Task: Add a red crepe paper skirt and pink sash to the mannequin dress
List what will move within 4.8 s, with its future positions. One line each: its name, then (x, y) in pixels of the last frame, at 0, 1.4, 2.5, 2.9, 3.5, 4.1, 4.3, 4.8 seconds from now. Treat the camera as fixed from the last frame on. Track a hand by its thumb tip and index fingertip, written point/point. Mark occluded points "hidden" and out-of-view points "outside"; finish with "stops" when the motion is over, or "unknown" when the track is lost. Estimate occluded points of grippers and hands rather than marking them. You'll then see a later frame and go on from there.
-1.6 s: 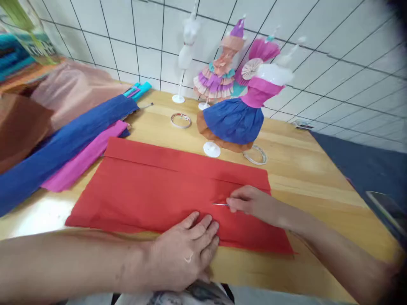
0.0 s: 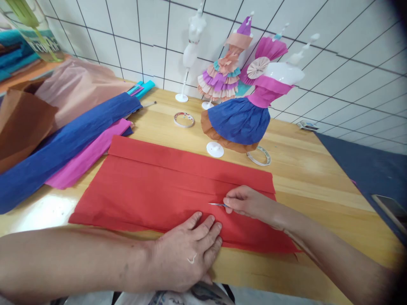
blue thread snips: (221, 205) (218, 204) (209, 206) (205, 204) (204, 205) (201, 204) stops
large red crepe paper sheet: (179, 191) (185, 183) (190, 196) stops
left hand: (215, 275)/(222, 240) (197, 222)/(207, 209) (185, 193)/(193, 177) (182, 187)/(193, 177) stops
right hand: (220, 202)/(229, 213) (212, 200)/(224, 213) (209, 203)/(217, 214) (205, 198)/(213, 214) (205, 199)/(212, 215) (202, 198)/(208, 214) stops

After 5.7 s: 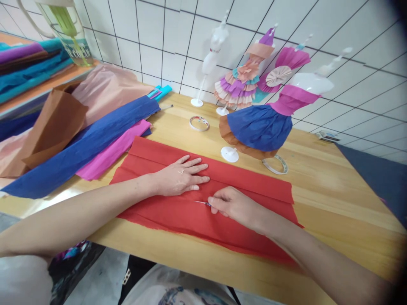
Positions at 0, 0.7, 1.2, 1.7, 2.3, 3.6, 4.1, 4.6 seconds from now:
blue thread snips: (207, 204) (209, 203) (202, 201) (203, 202) (215, 203) hidden hidden (248, 205)
large red crepe paper sheet: (203, 195) (203, 195) (204, 194) (203, 194) (203, 194) (220, 194) (213, 190) (214, 198)

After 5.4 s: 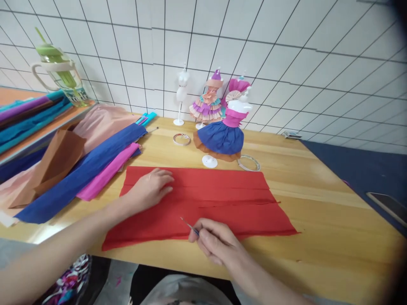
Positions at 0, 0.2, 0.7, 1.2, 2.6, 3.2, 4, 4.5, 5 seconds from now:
blue thread snips: (194, 230) (186, 244) (187, 254) (218, 273) (204, 279) (201, 274) (201, 276) (199, 266) (198, 261)
large red crepe paper sheet: (200, 203) (199, 203) (204, 211) (209, 201) (202, 202) (202, 204) stops
left hand: (169, 188)/(172, 185) (168, 178)/(170, 170) (173, 182)/(175, 179) (176, 235)/(170, 230) (183, 236)/(179, 246) (183, 239)/(179, 248) (180, 240)/(175, 251) (177, 243)/(177, 258) (173, 237)/(176, 253)
right hand: (196, 226)/(192, 242) (187, 241)/(185, 256) (190, 253)/(188, 266) (210, 252)/(204, 270) (201, 250)/(194, 275) (200, 251)/(190, 273) (201, 257)/(193, 281) (192, 241)/(189, 267) (199, 245)/(194, 269)

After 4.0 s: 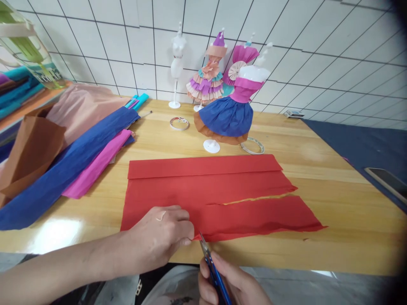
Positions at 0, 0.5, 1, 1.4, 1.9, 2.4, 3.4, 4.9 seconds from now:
blue thread snips: (213, 271) (209, 258) (209, 255) (207, 250) (206, 247) (208, 227) (211, 196) (205, 199)
large red crepe paper sheet: (210, 195) (210, 196) (208, 196) (210, 196) (209, 196) (209, 200) (207, 191) (200, 191)
left hand: (187, 234)/(182, 246) (184, 237)/(185, 254) (179, 232)/(184, 250) (185, 243)/(182, 258) (185, 244)/(180, 259) (174, 212)/(174, 203) (185, 223)/(181, 236) (180, 228)/(184, 235)
right hand: (212, 251)/(204, 276) (199, 233)/(198, 260) (210, 239)/(204, 262) (201, 231)/(201, 258) (196, 226)/(205, 261) unknown

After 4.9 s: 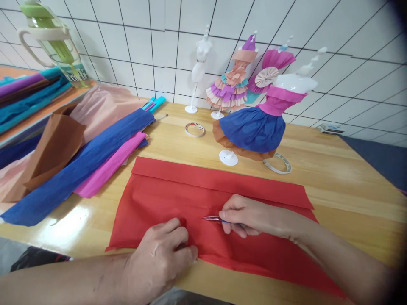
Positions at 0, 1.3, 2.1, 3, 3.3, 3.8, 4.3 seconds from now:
blue thread snips: (218, 219) (207, 219) (221, 210) (208, 208) (207, 208) (213, 213) (209, 212)
large red crepe paper sheet: (213, 210) (210, 203) (210, 203) (217, 196) stops
left hand: (188, 250)/(191, 259) (192, 234)/(192, 208) (202, 200)/(197, 201) (192, 227)/(199, 199) stops
right hand: (214, 214)/(228, 235) (209, 218)/(216, 232) (213, 202)/(222, 220) (210, 205)/(215, 222) (210, 208)/(215, 222) (211, 207)/(215, 223) (205, 206)/(211, 221)

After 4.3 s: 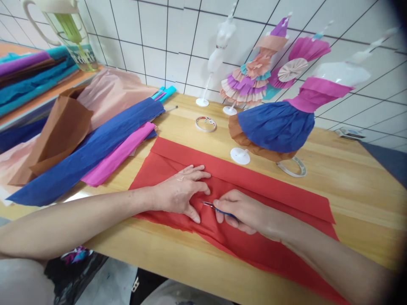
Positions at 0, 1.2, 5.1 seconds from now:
blue thread snips: (219, 210) (207, 205) hidden
large red crepe paper sheet: (228, 193) (228, 192) (79, 140)
left hand: (198, 226)/(208, 196) (200, 230)/(208, 196) (94, 124)/(85, 128)

